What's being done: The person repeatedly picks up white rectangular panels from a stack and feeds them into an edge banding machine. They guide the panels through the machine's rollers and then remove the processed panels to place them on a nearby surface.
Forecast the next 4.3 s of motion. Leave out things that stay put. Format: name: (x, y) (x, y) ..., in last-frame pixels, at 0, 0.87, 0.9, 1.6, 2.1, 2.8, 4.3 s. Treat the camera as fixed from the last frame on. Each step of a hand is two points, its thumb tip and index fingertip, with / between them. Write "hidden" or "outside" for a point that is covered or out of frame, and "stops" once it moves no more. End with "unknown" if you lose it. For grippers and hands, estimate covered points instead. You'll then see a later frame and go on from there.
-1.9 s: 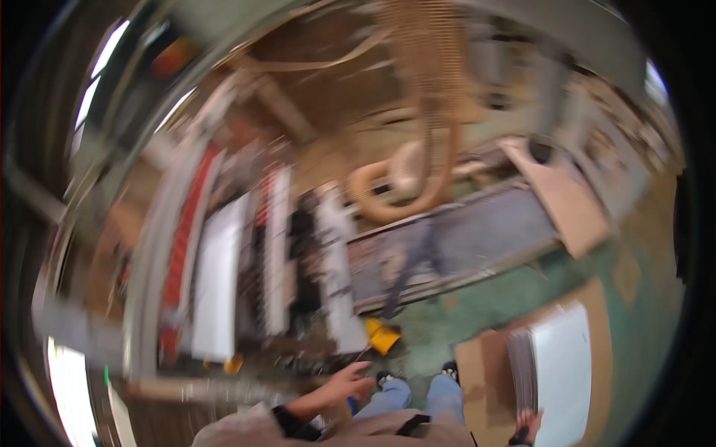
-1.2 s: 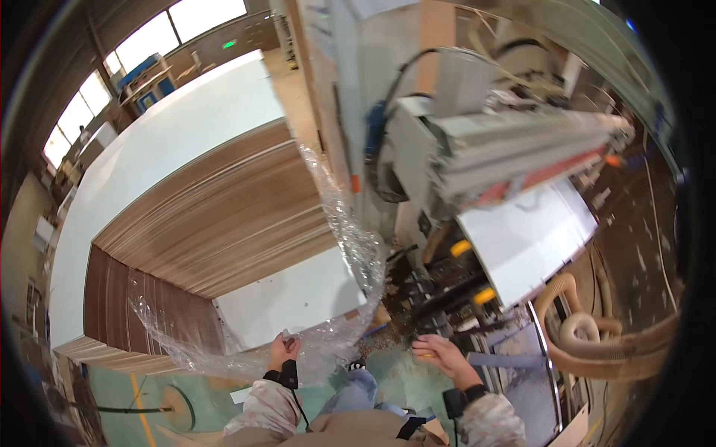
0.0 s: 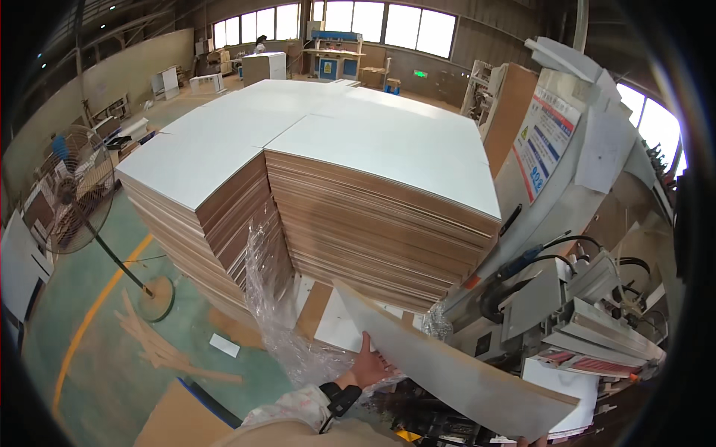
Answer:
white rectangular panel: (447, 374) (394, 169) (395, 167) (400, 163) (394, 172) (423, 198) (530, 423)
bunch of white panels: (386, 151) hidden hidden (379, 197) hidden hidden hidden
left hand: (367, 334)/(393, 343) (324, 156)/(324, 168) (323, 156)/(322, 168) (302, 152)/(307, 168) (339, 168)/(341, 172) (254, 219)/(252, 206) (453, 399)/(435, 387)
right hand: (517, 440)/(525, 430) (523, 223)/(515, 237) (518, 222)/(513, 235) (485, 236)/(494, 225) (465, 251)/(467, 245) (463, 254)/(464, 237) outside/(546, 446)

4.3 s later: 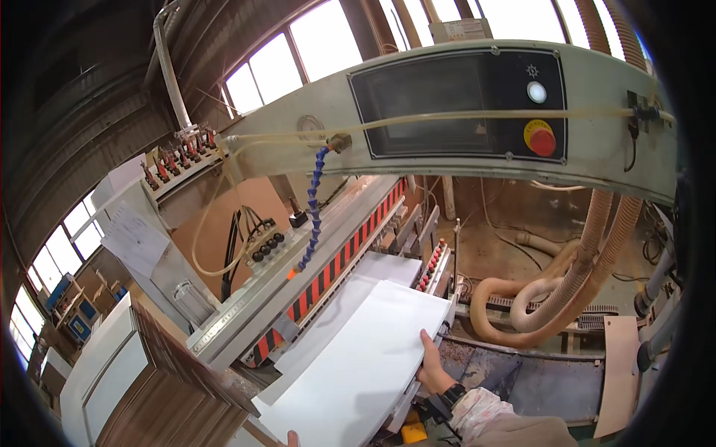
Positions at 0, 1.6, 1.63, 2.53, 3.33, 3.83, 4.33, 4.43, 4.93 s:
white rectangular panel: (358, 363) (350, 322) (351, 323) (351, 322) (346, 329) (350, 330) (354, 329) stops
left hand: (292, 434)/(289, 437) (286, 375)/(289, 383) (285, 373)/(289, 381) (334, 405)/(305, 392) (337, 403)/(299, 387) (311, 385)/(315, 377) (314, 391)/(309, 381) (316, 395)/(308, 381) (328, 396)/(323, 380)
right hand: (424, 333)/(412, 333) (375, 319)/(397, 309) (377, 316)/(398, 307) (397, 313)/(405, 301) (392, 329)/(399, 318) (395, 325)/(383, 317) (406, 324)/(407, 317) stops

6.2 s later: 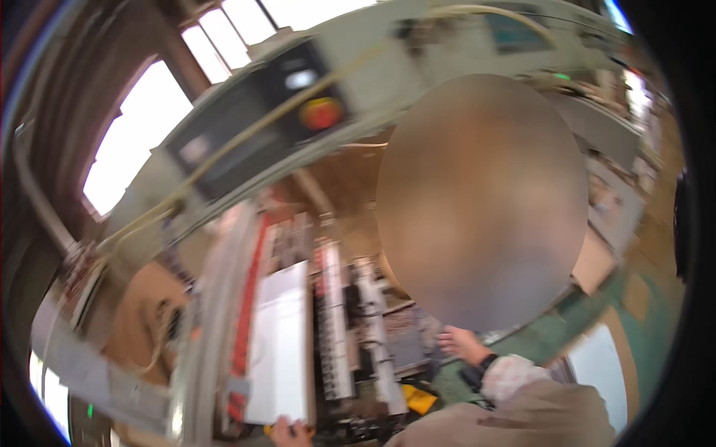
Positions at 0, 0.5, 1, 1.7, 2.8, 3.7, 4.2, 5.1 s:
white rectangular panel: (280, 344) (277, 332) (276, 341) (259, 338) (252, 337) (283, 363) stops
bunch of white panels: hidden hidden (306, 336) (306, 336) (302, 329) (423, 338) (598, 363) (609, 385)
left hand: (296, 424)/(290, 423) (298, 411)/(285, 416) (303, 365)/(290, 351) (269, 360)/(256, 337) (257, 353)/(239, 330) (303, 363)/(289, 344) (456, 382)/(452, 374) (568, 363)/(557, 357)
right hand: (445, 329)/(439, 335) (429, 348)/(423, 352) (391, 363)/(387, 368) (312, 363)/(312, 364) (289, 345)/(297, 341) (424, 364)/(420, 359) (585, 398)/(590, 389) (582, 422)/(574, 424)

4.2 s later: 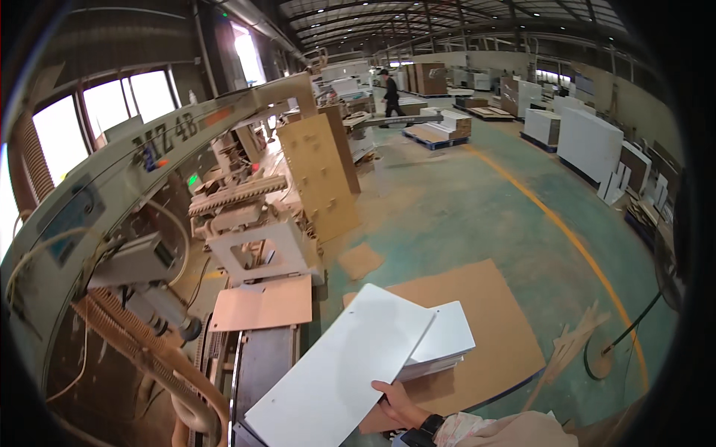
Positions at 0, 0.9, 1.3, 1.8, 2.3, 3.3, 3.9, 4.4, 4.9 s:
bunch of white panels: (341, 369) (397, 337) (396, 345) (398, 338) hidden hidden hidden hidden hidden
left hand: outside (346, 376)/(335, 382) (351, 407)/(350, 413) (356, 368)/(344, 369) outside unknown
right hand: (374, 384)/(372, 374) (423, 363)/(420, 372) (429, 354)/(418, 369) (438, 348)/(428, 370) (310, 436)/(321, 445) unknown

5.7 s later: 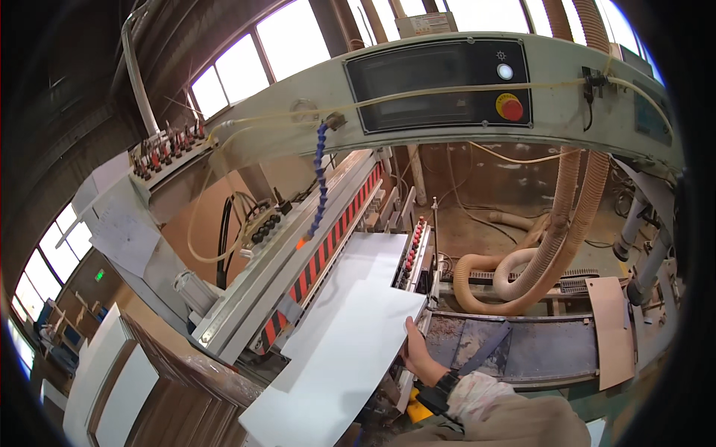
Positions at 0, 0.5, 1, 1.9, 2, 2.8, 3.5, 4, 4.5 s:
bunch of white panels: (336, 367) (352, 299) stops
white rectangular panel: (125, 397) (125, 397) (125, 397) (110, 410) (110, 409) (100, 405) (126, 387) (304, 378) (366, 307)
left hand: outside (311, 377)/(312, 379) (312, 369)/(317, 370) (155, 397)/(148, 392) (156, 398)/(149, 393) (150, 393)/(144, 395) unknown
right hand: (408, 321)/(397, 322) (370, 299)/(396, 293) (376, 296)/(391, 289) (241, 409)/(232, 394) (230, 410)/(222, 394) (166, 372)/(173, 358) (178, 395)/(177, 388) (389, 342)/(376, 342) (377, 310)/(402, 296)

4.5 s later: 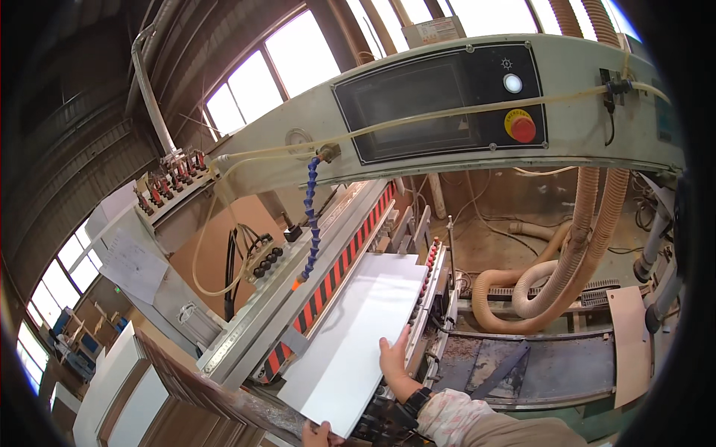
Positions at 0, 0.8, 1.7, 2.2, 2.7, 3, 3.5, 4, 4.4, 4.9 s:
white rectangular panel: (364, 344) (332, 339) (320, 339) (314, 348) (357, 338) (336, 338) (359, 325) (371, 309) (374, 309) (359, 292)
left hand: (324, 423)/(320, 419) (337, 392)/(330, 385) (337, 409)/(315, 392) (352, 407)/(336, 386) (337, 446)/(341, 443) outside/(337, 444) (343, 414)/(345, 399) (378, 339)/(370, 324) (377, 335)/(374, 316) (356, 310)/(359, 282)
right hand: (382, 340)/(408, 326) (415, 307)/(405, 307) (412, 300)/(405, 299) (412, 317)/(410, 312) (422, 319)/(418, 313) (396, 332)/(408, 324) (506, 346)/(500, 347) (520, 379)/(514, 381) (507, 395)/(501, 397) (423, 372)/(419, 373)

